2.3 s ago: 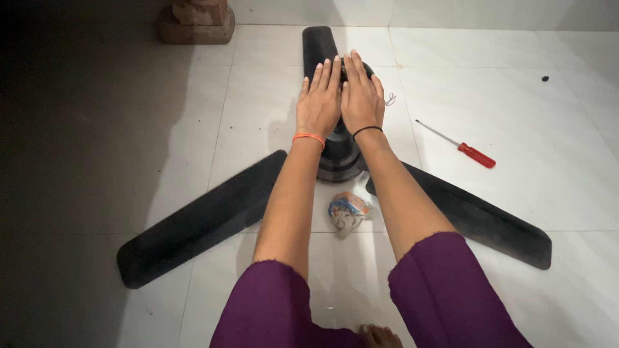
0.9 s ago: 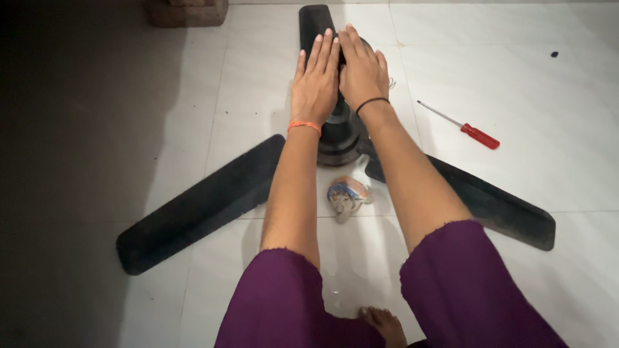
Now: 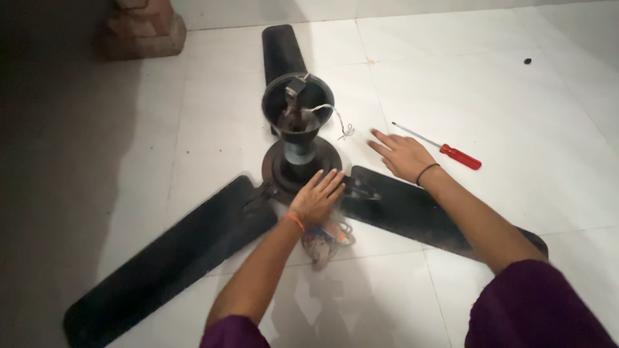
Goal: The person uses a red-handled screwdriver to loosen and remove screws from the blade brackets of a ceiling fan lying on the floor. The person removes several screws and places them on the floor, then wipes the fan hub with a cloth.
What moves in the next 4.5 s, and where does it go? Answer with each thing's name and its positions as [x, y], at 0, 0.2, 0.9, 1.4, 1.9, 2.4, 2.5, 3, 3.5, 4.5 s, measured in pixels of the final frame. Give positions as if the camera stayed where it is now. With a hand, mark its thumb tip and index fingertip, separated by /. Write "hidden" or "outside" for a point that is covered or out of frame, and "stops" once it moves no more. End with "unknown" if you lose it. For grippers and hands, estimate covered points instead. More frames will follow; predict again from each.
red-handled screwdriver: [445, 149] [445, 149] [402, 156] [396, 168] [390, 169] [388, 172] [387, 170] [350, 156] [351, 141] [347, 144]
left hand: [337, 213]/[345, 183] [340, 202]/[342, 174] [330, 191]/[346, 170] [328, 228]/[333, 198] [332, 227]/[335, 196] [335, 227]/[336, 196] [335, 226]/[336, 195] [366, 166]/[367, 133] [363, 151]/[362, 128] [373, 150]/[359, 127]
right hand: [385, 161]/[370, 142] [414, 161]/[408, 146] [415, 162]/[412, 155] [410, 170]/[410, 161] [404, 171]/[406, 163] [402, 166]/[404, 164] [400, 164]/[405, 162] [358, 160]/[357, 144] [360, 125]/[353, 114] [354, 134]/[347, 127]

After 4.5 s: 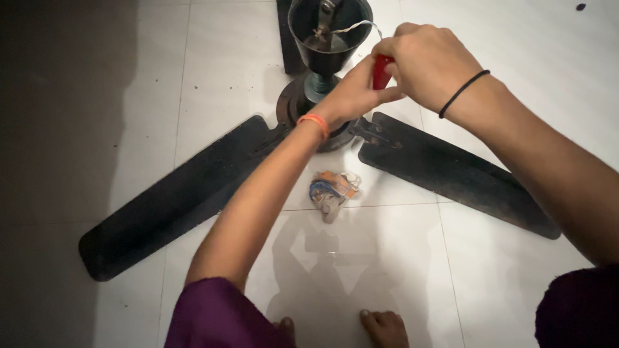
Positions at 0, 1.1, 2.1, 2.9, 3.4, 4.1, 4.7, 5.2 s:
red-handled screwdriver: [380, 79] [379, 86] [375, 83] [355, 90] [361, 85] [368, 83] [382, 69] [389, 66]
left hand: [408, 91]/[395, 62] [389, 80]/[394, 62] [390, 81]/[378, 63] [373, 99]/[350, 75] [374, 96]/[356, 69] [379, 100]/[368, 68] [385, 81]/[397, 49] [383, 75]/[404, 43]
right hand: [390, 66]/[383, 58] [397, 57]/[385, 54] [374, 62]/[379, 55] [356, 125]/[360, 124] [353, 125]/[348, 122] [418, 127]/[420, 116] [371, 100]/[373, 89] [377, 91]/[378, 85]

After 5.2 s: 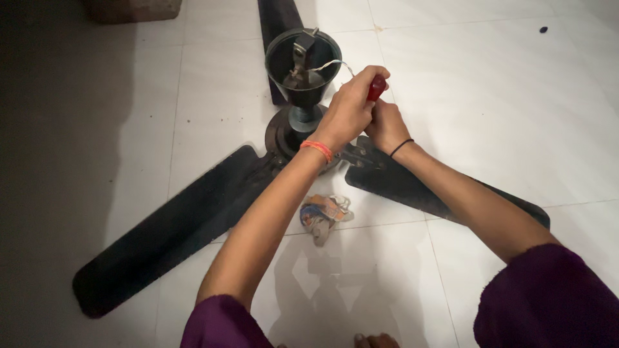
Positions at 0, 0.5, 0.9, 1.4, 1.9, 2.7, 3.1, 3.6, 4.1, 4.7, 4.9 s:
red-handled screwdriver: [373, 93] [374, 93] [374, 93] [365, 90] [366, 105] [370, 106] [364, 103] [362, 103] [362, 108] [338, 113] [324, 122]
left hand: [368, 102]/[385, 74] [371, 102]/[383, 74] [376, 103]/[383, 74] [374, 91]/[361, 74] [375, 103]/[370, 86] [375, 105]/[372, 76] [380, 103]/[371, 71] [378, 104]/[370, 79] [374, 115]/[369, 90] [342, 123]/[344, 90] [328, 126]/[324, 99]
right hand: [364, 116]/[365, 110] [366, 121]/[365, 113] [364, 121]/[365, 116] [365, 82]/[375, 75] [368, 87]/[379, 74] [381, 89]/[370, 77] [367, 97]/[364, 83] [371, 90]/[364, 77] [373, 100]/[362, 101] [372, 82]/[369, 92] [358, 132]/[360, 131]

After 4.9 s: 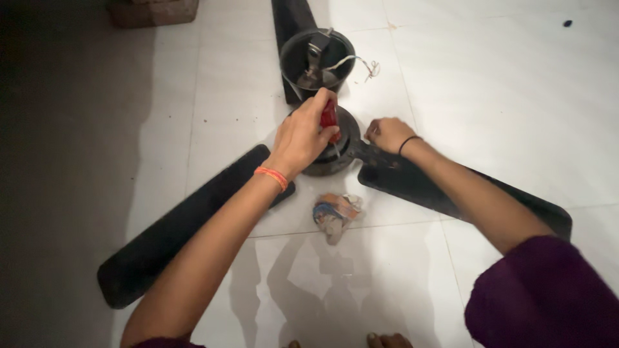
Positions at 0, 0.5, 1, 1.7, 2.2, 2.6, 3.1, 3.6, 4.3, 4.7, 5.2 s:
red-handled screwdriver: [331, 126] [333, 120] [340, 118] [354, 113] [357, 112] [355, 112] [356, 112] [358, 113] [363, 114] stops
left hand: [335, 130]/[331, 103] [340, 128]/[334, 98] [345, 129]/[343, 100] [357, 124]/[356, 100] [357, 121]/[355, 98] [357, 123]/[353, 100] [357, 123]/[354, 98] [359, 122]/[355, 100] [363, 122]/[361, 103] stops
right hand: [367, 134]/[370, 132] [353, 144]/[363, 142] [351, 142]/[357, 140] [358, 144]/[358, 144] [357, 144]/[357, 142] [356, 145]/[355, 141] [353, 138]/[356, 138] [359, 144]/[358, 139] [356, 141]/[358, 136] [370, 128]/[371, 125] [409, 141]/[411, 140]

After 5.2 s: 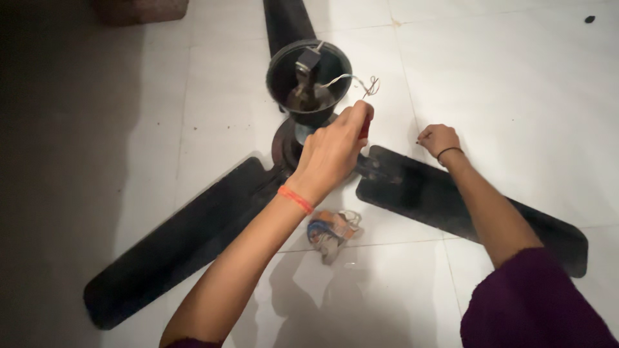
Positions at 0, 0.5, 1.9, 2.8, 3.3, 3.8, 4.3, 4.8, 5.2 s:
red-handled screwdriver: [365, 130] [370, 106] [330, 153] [285, 165] [321, 201] [311, 204] stops
black ceiling fan: [303, 140] [303, 140] [303, 140] [303, 140] [303, 140] [305, 165] [299, 155] [299, 152] [305, 146]
left hand: [364, 138]/[365, 119] [370, 137]/[370, 112] [341, 163]/[342, 135] [315, 145]/[313, 113] [299, 195]/[296, 187] [297, 197]/[305, 169] [327, 207]/[313, 169] [272, 183]/[260, 169] [262, 184]/[260, 176]
right hand: [419, 141]/[421, 139] [408, 148]/[414, 140] [418, 158]/[414, 150] [327, 175]/[332, 141] [362, 192]/[357, 190] [350, 194]/[336, 159] [365, 173]/[338, 151] [312, 211]/[315, 192] [308, 209]/[317, 195]

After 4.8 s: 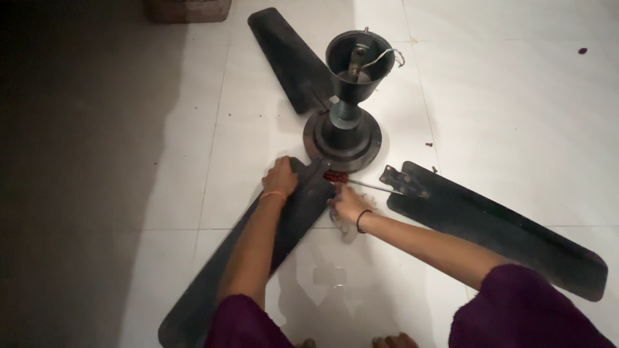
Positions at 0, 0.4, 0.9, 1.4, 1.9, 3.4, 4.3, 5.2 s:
red-handled screwdriver: [343, 179] [343, 179] [343, 179] [343, 179] [343, 179] [362, 180] [430, 138] [425, 134]
black ceiling fan: [342, 131] [342, 132] [340, 135] [354, 134] [369, 147] [361, 136] stops
left hand: [297, 175]/[287, 162] [286, 177]/[284, 171] [298, 178]/[292, 179] [322, 184]/[323, 185] [371, 199]/[366, 196] [333, 181]/[335, 176] [417, 131]/[438, 105] [418, 128]/[429, 104]
right hand: [333, 202]/[335, 187] [328, 203]/[335, 191] [350, 199]/[351, 186] [376, 186]/[375, 174] [432, 205]/[429, 194] [372, 192]/[363, 179] [406, 139]/[408, 120] [401, 139]/[404, 121]

